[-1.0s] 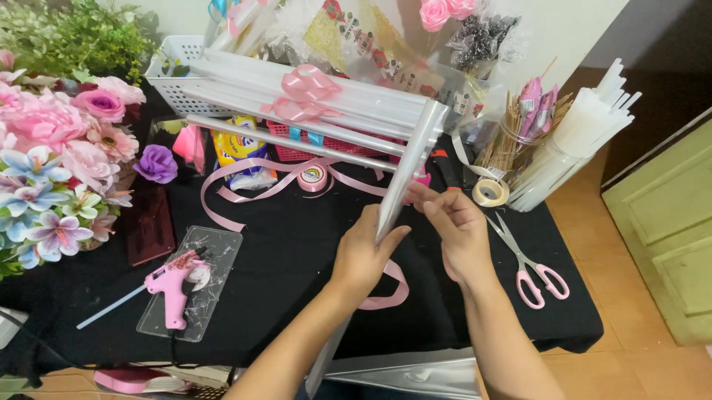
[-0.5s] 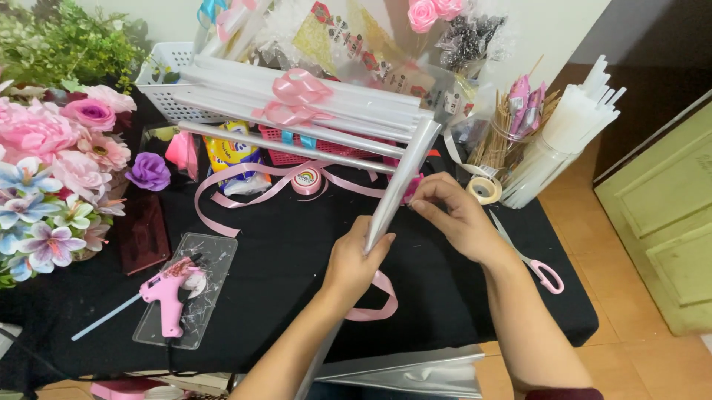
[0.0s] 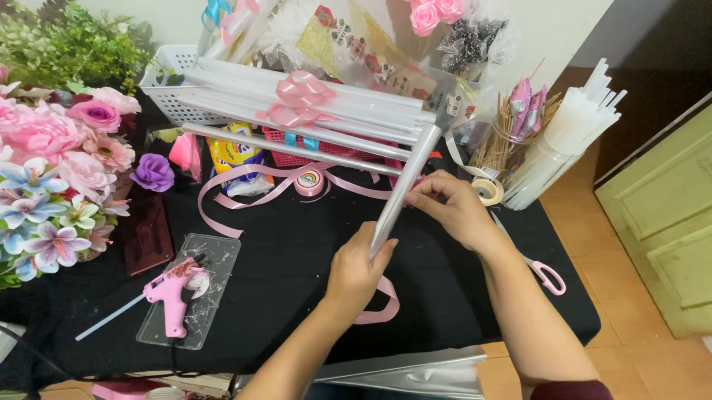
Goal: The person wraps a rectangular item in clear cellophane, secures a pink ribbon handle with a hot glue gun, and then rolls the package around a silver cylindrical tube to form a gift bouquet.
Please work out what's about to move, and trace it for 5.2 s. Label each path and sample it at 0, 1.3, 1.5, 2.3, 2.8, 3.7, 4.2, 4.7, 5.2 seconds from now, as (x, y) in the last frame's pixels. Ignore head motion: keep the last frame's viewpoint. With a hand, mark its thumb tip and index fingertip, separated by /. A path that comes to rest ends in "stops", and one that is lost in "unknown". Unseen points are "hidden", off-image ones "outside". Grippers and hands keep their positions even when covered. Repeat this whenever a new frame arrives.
clear cellophane roll with pink ribbon loop: (376, 247) (305, 213) (316, 206) (314, 228) (361, 180) (376, 171) (375, 169) (378, 169) (372, 166)
left hand: (394, 239)/(384, 232) (268, 177)/(273, 179) (247, 212)/(289, 170) (347, 234)/(336, 230) (398, 198)/(387, 193) (412, 181)/(408, 171) (410, 179)/(407, 176) (414, 180)/(409, 168) (409, 175)/(397, 173)
right hand: (408, 197)/(408, 201) (392, 320)/(390, 263) (406, 302)/(400, 268) (428, 168)/(430, 169) (413, 169)/(418, 175) (419, 168)/(420, 175) (419, 179)/(421, 185) (420, 178)/(423, 187) (425, 193)/(429, 194)

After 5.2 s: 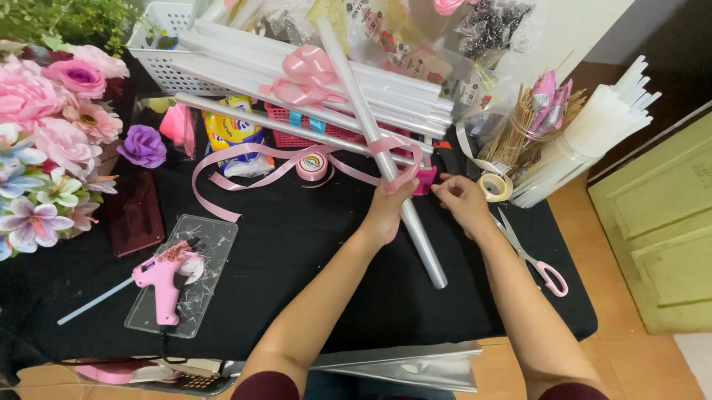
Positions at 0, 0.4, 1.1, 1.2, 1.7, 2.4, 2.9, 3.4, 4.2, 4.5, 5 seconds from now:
clear cellophane roll with pink ribbon loop: (384, 159) (321, 185) (288, 214) (290, 217) (296, 224) (297, 225) (306, 226) (312, 228) (279, 213) (280, 216) (350, 200)
left hand: (424, 172)/(411, 168) (377, 196)/(364, 201) (341, 211)/(328, 221) (339, 212)/(326, 219) (334, 209)/(324, 216) (333, 209)/(321, 214) (338, 210)/(328, 215) (342, 212)/(333, 218) (350, 222)/(336, 231) (355, 228)/(343, 239) (379, 286)/(339, 237)
right hand: (435, 190)/(439, 191) (421, 282)/(430, 252) (431, 289)/(431, 271) (452, 276)/(434, 263) (430, 302)/(415, 274) (444, 298)/(404, 284) (442, 294)/(402, 282) (438, 307)/(404, 287) (415, 289)/(410, 282) (410, 292)/(408, 277) (432, 266)/(428, 250)

